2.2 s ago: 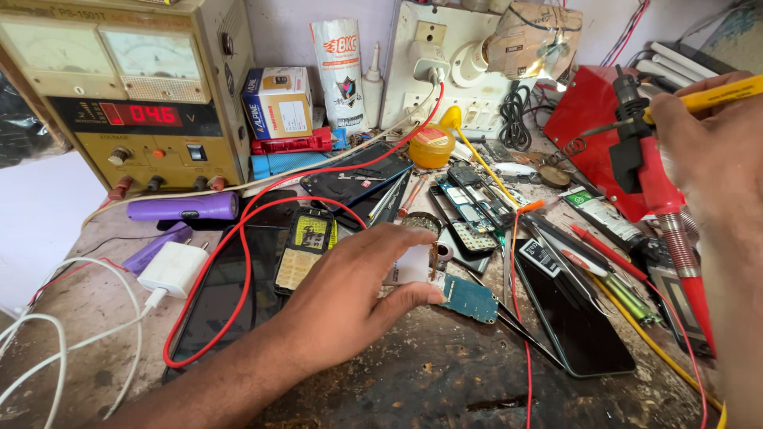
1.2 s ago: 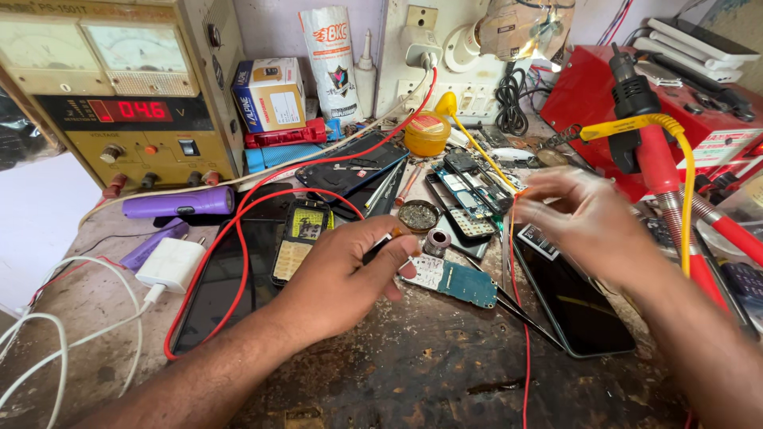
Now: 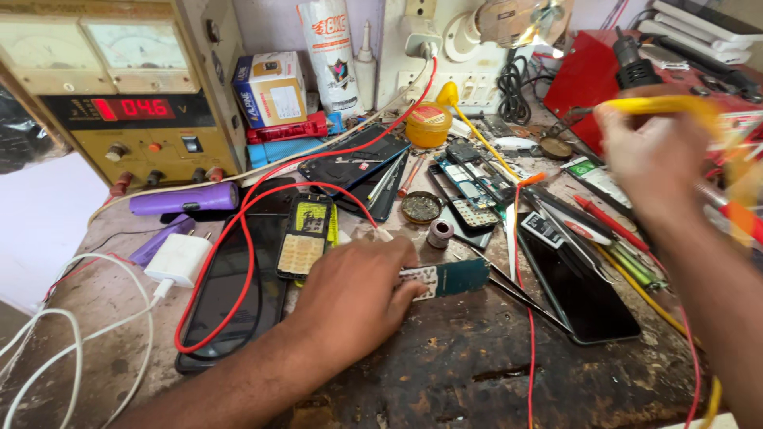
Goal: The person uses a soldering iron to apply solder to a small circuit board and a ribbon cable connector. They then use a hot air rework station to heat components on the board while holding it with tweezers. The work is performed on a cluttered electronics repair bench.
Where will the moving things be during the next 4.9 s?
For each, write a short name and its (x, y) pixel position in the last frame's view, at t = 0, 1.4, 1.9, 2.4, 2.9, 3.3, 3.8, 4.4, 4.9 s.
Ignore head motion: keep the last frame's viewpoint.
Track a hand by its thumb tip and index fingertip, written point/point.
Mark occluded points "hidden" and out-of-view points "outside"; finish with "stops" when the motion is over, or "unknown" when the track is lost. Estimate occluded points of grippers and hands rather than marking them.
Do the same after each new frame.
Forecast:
yellow soldering iron: (626, 107) (565, 386) (564, 387) (570, 381) (581, 359) (574, 373) (577, 368) (572, 366) (570, 366)
left hand: (422, 290)/(404, 269) (416, 299)/(397, 292) (416, 300)/(397, 291) (414, 301)/(395, 294) (433, 295)/(416, 285) (424, 296)/(407, 288) (421, 298)/(405, 291) stops
right hand: (607, 109)/(626, 109) (560, 389)/(583, 370) (568, 389)/(587, 370) (571, 391)/(587, 374) (569, 365)/(577, 346) (581, 379)/(584, 358) (576, 381)/(582, 360) (576, 378)/(580, 357) (577, 372)/(584, 358)

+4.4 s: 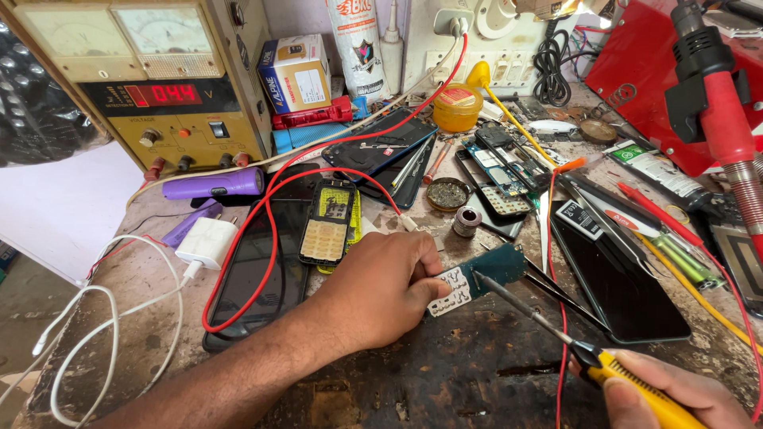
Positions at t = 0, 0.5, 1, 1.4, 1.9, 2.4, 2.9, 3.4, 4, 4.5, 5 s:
yellow soldering iron: (608, 366) (606, 366) (602, 367) (598, 370) (605, 367) (599, 365) (579, 383) (561, 400) (534, 389) (535, 387) (547, 377)
small teal phone circuit board: (473, 278) (472, 278) (472, 278) (471, 279) (470, 280) (469, 278) (467, 272) (459, 265) stops
left hand: (447, 289)/(427, 281) (445, 289)/(426, 281) (444, 290)/(425, 281) (442, 291)/(422, 283) (440, 291)/(421, 282) (439, 289)/(420, 281) (437, 283)/(420, 280) (431, 278)/(409, 272) stops
right hand: (612, 378)/(617, 357) (613, 372)/(622, 358) (611, 376)/(623, 359) (610, 379)/(625, 365) (608, 380)/(622, 366) (607, 376)/(620, 359) (578, 387)/(598, 368) (540, 389)/(563, 370) (524, 392)/(544, 377) (526, 386)/(550, 373) (531, 386)/(566, 363)

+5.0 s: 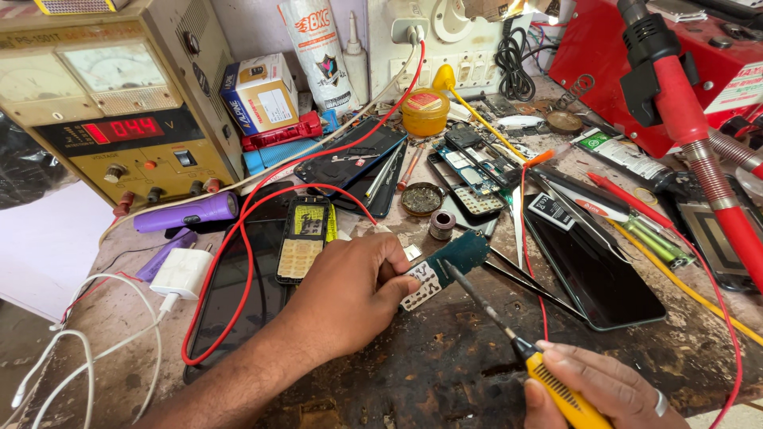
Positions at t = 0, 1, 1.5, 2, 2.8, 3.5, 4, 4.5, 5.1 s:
yellow soldering iron: (540, 368) (536, 370) (544, 368) (541, 373) (543, 376) (552, 374) (546, 378) (553, 374) (564, 381)
right hand: (526, 379)/(557, 353) (529, 377)/(558, 352) (536, 374)/(565, 352) (536, 380)/(561, 357) (538, 378)/(565, 359) (539, 378)/(566, 361) (539, 377)/(566, 358) (542, 375)/(571, 359) (557, 387)/(583, 364)

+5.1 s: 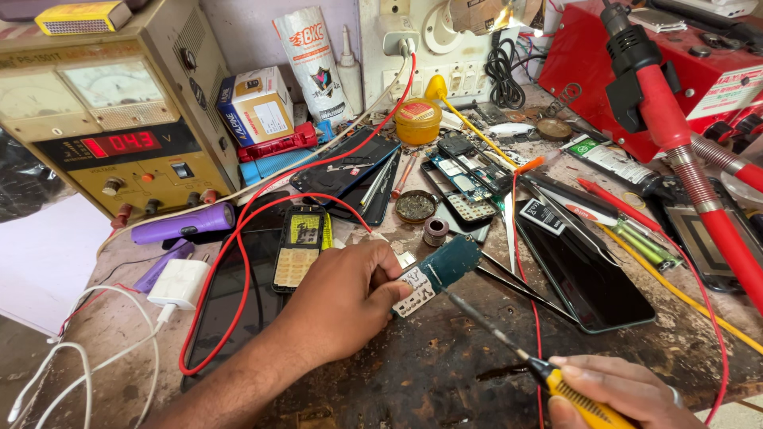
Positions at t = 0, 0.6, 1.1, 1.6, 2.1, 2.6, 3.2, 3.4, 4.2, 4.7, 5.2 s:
yellow soldering iron: (559, 384) (508, 416) (510, 405) (673, 78) (623, 59) (607, 92) stops
small teal phone circuit board: (435, 274) (437, 271) (429, 248) (438, 264) (439, 254) (437, 245) (448, 251) (448, 251) (448, 267) (443, 241) (447, 234)
left hand: (405, 289)/(386, 290) (405, 284)/(390, 283) (396, 260)/(389, 254) (405, 259)/(400, 252) (407, 256)/(409, 248) (402, 247)/(404, 242) (405, 246)/(412, 241) (405, 244)/(416, 235) (422, 294)/(424, 242) (415, 263)/(413, 236) (420, 277)/(419, 216)
right hand: (554, 391)/(579, 367) (557, 402)/(576, 377) (579, 358)/(594, 335) (635, 86)/(651, 83) (582, 78)/(610, 72) (571, 165)/(605, 125) (480, 279)/(480, 213) (483, 281)/(483, 216) (480, 289)/(472, 248) (495, 248)/(483, 232) (501, 236)/(494, 211)

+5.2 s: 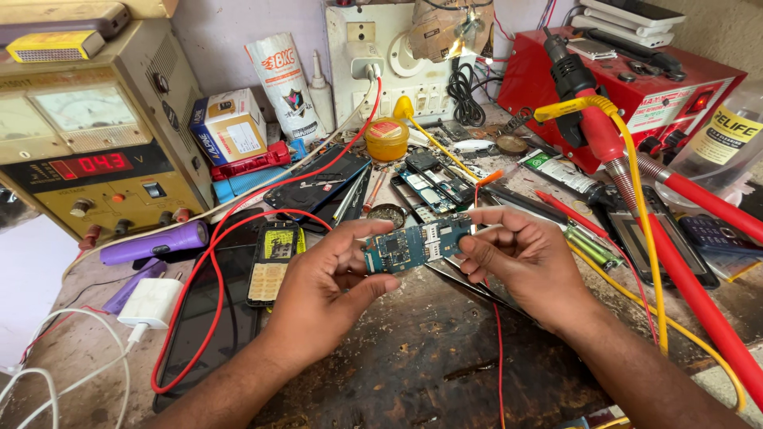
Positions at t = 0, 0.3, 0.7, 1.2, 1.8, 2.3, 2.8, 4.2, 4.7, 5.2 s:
yellow soldering iron: (551, 111) (551, 111) (551, 111) (551, 111) (551, 111) (551, 111) (551, 111) (551, 111) (551, 111) (564, 97)
small teal phone circuit board: (417, 244) (418, 243) (436, 257) (408, 195) (418, 187) (420, 187) (420, 184) (414, 193) (379, 188) (389, 175)
left hand: (392, 286)/(390, 228) (395, 284)/(390, 228) (397, 281)/(407, 258) (391, 228)/(396, 199) (401, 216)/(403, 191) (405, 220)/(404, 194) (410, 225)/(406, 198) (408, 225)/(405, 205) (377, 206)/(379, 184) (382, 197)/(381, 189)
right hand: (468, 245)/(461, 222) (473, 247)/(467, 211) (477, 238)/(479, 193) (443, 197)/(432, 163) (429, 248)/(438, 149) (433, 248)/(443, 151) (434, 249)/(448, 148) (428, 256)/(440, 155) (529, 139)/(573, 129) (546, 101)/(559, 102)

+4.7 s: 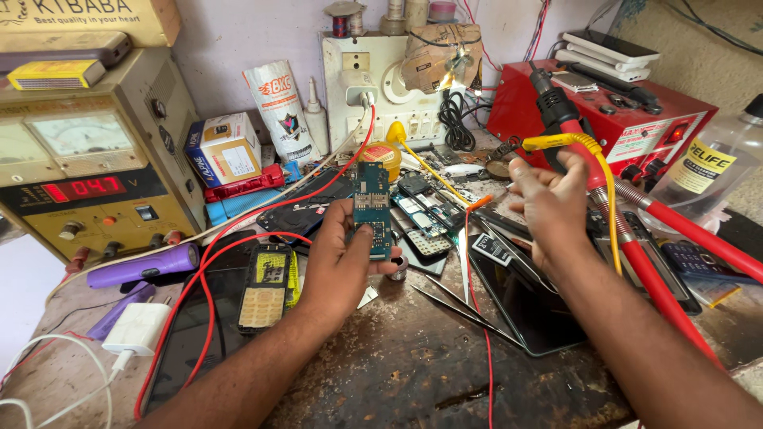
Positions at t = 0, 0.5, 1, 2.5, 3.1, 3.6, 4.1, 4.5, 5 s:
yellow soldering iron: (539, 143) (549, 127) (516, 193) (523, 152) (530, 184) (530, 185) (543, 184) (541, 191) (541, 193)
small teal phone circuit board: (372, 210) (381, 197) (350, 179) (361, 183) (372, 188) (382, 189) (392, 199) (398, 199) (407, 208)
left hand: (370, 228)/(372, 206) (375, 219)/(373, 211) (338, 207)/(336, 190) (375, 225)/(367, 208) (389, 234)/(382, 215) (392, 234)/(377, 222) (377, 226)/(376, 208) (376, 229)/(364, 194) (381, 232)/(374, 196)
right hand: (517, 164)/(560, 154) (533, 128)/(545, 129) (488, 189)/(487, 197) (529, 153)/(515, 139) (521, 176)/(513, 176) (525, 177)/(520, 179) (543, 169)/(538, 180) (530, 178)/(528, 181) (525, 180)/(528, 181)

